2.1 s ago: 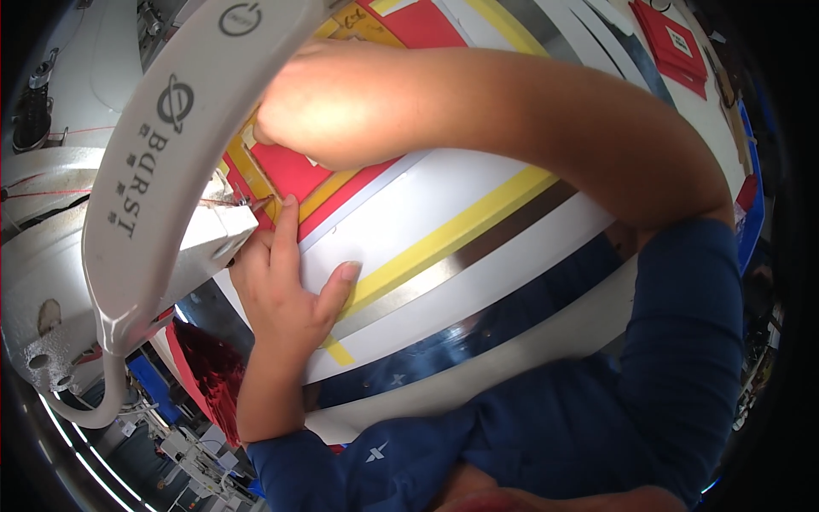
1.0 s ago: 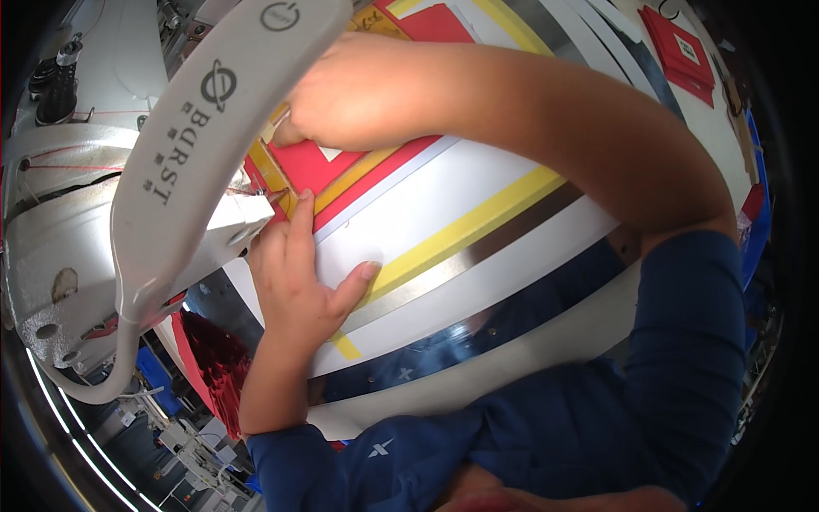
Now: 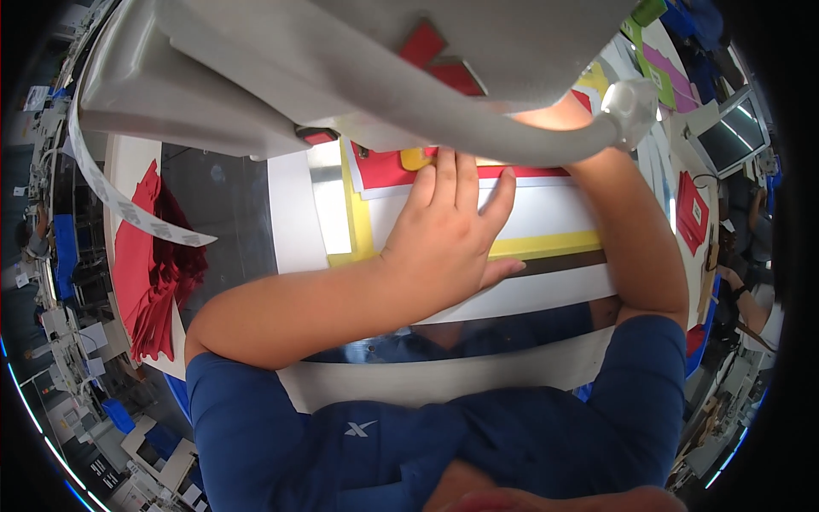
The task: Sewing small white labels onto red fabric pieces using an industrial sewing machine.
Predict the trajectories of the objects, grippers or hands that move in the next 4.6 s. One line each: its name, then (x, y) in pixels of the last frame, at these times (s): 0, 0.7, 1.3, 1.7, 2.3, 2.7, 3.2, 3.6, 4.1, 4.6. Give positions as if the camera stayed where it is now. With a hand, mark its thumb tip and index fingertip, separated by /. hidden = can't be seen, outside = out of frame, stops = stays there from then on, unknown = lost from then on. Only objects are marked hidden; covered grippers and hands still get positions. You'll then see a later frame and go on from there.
red fabric panel with white label: (486, 166) (488, 166) (467, 142) (461, 144) (459, 158) (457, 174) (480, 180) (505, 183) (493, 181) (524, 178)
left hand: (512, 263)/(507, 174) (507, 263)/(510, 178) (478, 251)/(488, 163) (481, 258)/(488, 166) (493, 309)/(515, 225) (490, 327)/(518, 247) (482, 324)/(502, 234) (485, 282)/(490, 189) (473, 275)/(482, 185) (505, 228)/(523, 158)
right hand: (485, 95)/(480, 84) (473, 93)/(475, 79) (439, 101)/(445, 85) (433, 104)/(428, 86) (474, 136)/(441, 116) (479, 156)/(441, 139) (562, 166)/(562, 127) (545, 186)/(545, 151) (535, 191)/(540, 152) (546, 206)/(549, 161)

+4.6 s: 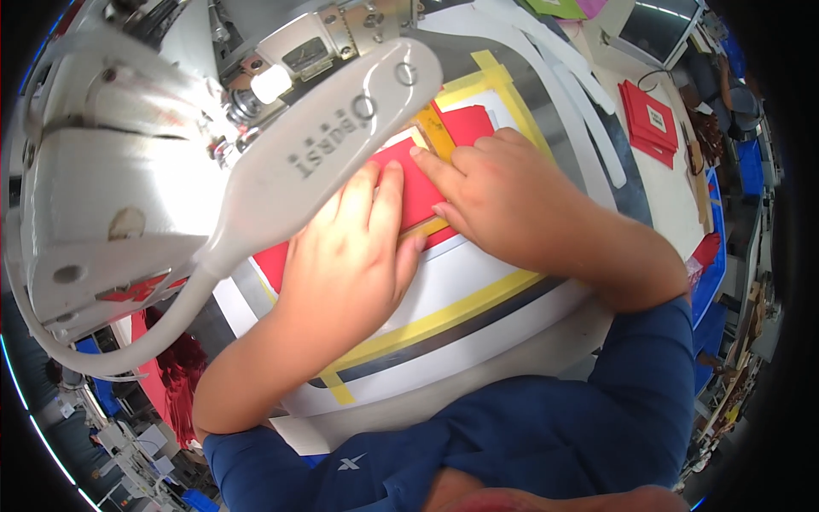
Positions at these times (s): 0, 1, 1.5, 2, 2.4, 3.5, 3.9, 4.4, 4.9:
red fabric panel with white label: (412, 189) (415, 198) (372, 197) (373, 194) (375, 199) (326, 229) (320, 268) (318, 244) (313, 260)
left hand: (414, 246)/(398, 171) (414, 242)/(402, 168) (398, 280)/(354, 211) (397, 280)/(357, 211) (397, 280)/(359, 209) (364, 308)/(335, 235) (332, 324)/(303, 252) (330, 289)/(296, 219) (339, 281)/(310, 205)
right hand: (451, 205)/(434, 157) (454, 213)/(428, 160) (443, 195)/(428, 147) (444, 196)/(433, 154) (444, 194)/(439, 158) (388, 215)/(384, 190) (385, 233)/(367, 214) (381, 254)/(336, 208) (385, 266)/(342, 219)

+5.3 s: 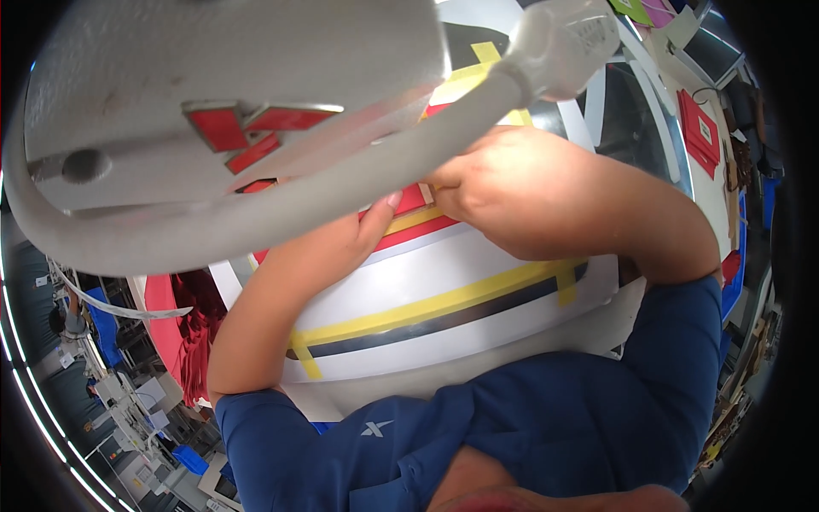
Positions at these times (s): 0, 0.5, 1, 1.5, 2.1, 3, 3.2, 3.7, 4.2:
red fabric panel with white label: (404, 200) (395, 201) (391, 163) (396, 208) (369, 151) (371, 161) (369, 167) (389, 136) (435, 95)
left hand: (389, 200)/(389, 145) (378, 209)/(381, 154) (374, 211)/(379, 161) (369, 209)/(378, 157) (332, 171)/(343, 128) (333, 167)/(336, 137) (293, 175)/(288, 157) (280, 146)/(272, 124) (341, 124)/(334, 113)
right hand: (477, 206)/(470, 197) (502, 241)/(498, 225) (510, 248)/(510, 239) (503, 253)/(499, 241) (503, 243)/(469, 202) (492, 240)/(467, 205) (494, 242)/(476, 204) (513, 229)/(488, 199) (507, 242)/(504, 203)

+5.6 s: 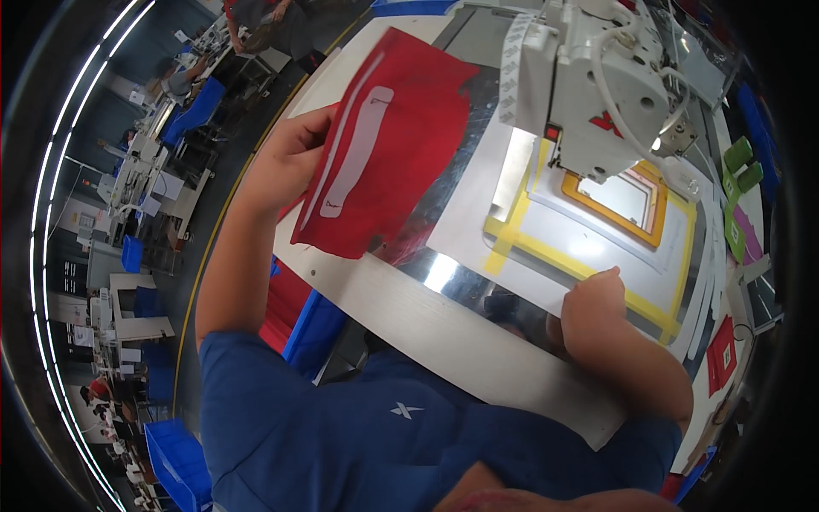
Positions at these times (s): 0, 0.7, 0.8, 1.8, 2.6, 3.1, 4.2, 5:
red fabric panel with white label: (381, 141) (219, 311) (225, 312) hidden hidden hidden hidden hidden
white template strip: hidden hidden hidden hidden (713, 260) (640, 291) (601, 245) (606, 237)
left hand: (349, 150)/(364, 126) (215, 315)/(215, 309) (222, 317)/(222, 313) (256, 217)/(245, 205) (567, 282)/(591, 263) (589, 282)/(621, 226) (560, 302)/(594, 249) (562, 315)/(606, 258)
right hand: (576, 318)/(589, 294) (556, 313)/(564, 318) (553, 316)/(561, 321) (603, 329)/(612, 322) (712, 275)/(716, 286) (644, 273)/(649, 280) (617, 296)/(624, 290) (610, 291)/(621, 295)

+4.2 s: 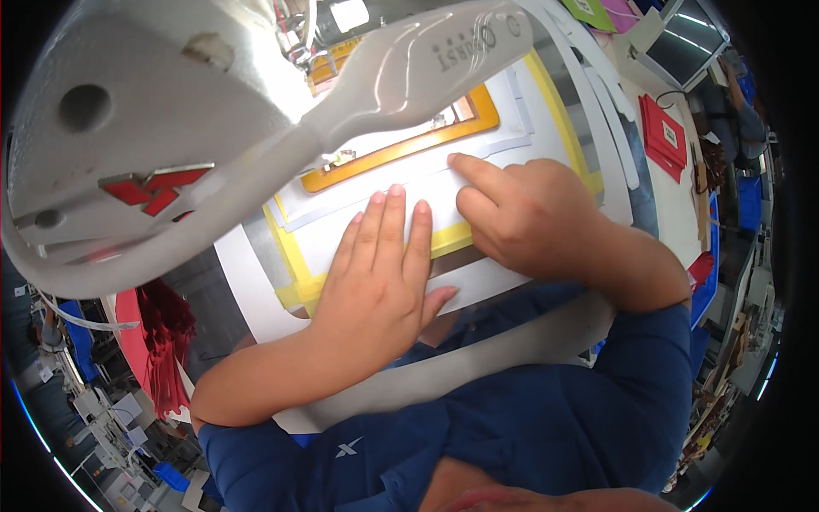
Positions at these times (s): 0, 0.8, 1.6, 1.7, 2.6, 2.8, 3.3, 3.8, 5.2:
white template strip: (417, 183) (417, 163) (351, 126) (355, 131) hidden hidden hidden hidden hidden
left hand: (428, 280)/(411, 203) (442, 289)/(436, 191) (464, 279)/(454, 180) (465, 279)/(455, 180) (427, 275)/(411, 188) (416, 247)/(406, 165) (325, 261)/(304, 194) (314, 203)/(299, 157) (117, 254)/(108, 244)
right hand: (487, 219)/(490, 208) (473, 218)/(491, 209) (479, 172)/(484, 156) (472, 173)/(477, 157) (366, 188)/(372, 173) (328, 174)/(337, 148) (370, 187)/(382, 165) (365, 190)/(381, 171) (434, 235)/(462, 231)

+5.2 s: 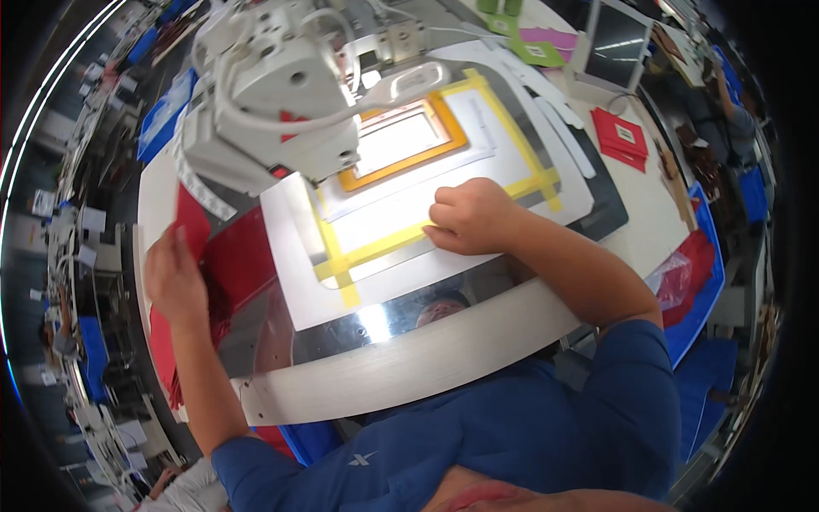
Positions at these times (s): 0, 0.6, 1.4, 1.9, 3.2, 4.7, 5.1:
plain red fabric panel: (192, 224) (257, 234) (300, 207) (378, 163) (383, 154) (386, 145) (386, 145)
left hand: (182, 235)/(174, 229) (296, 253)/(289, 239) (266, 252)/(261, 235) (329, 231)/(320, 205) (391, 278)/(367, 220) (419, 237)/(378, 189) (423, 229)/(380, 184)
right hand: (430, 231)/(450, 226) (360, 265)/(348, 248) (406, 219)/(393, 203) (490, 171)/(487, 159) (498, 180)/(500, 171) (504, 145)/(505, 135) (501, 136)/(510, 129)

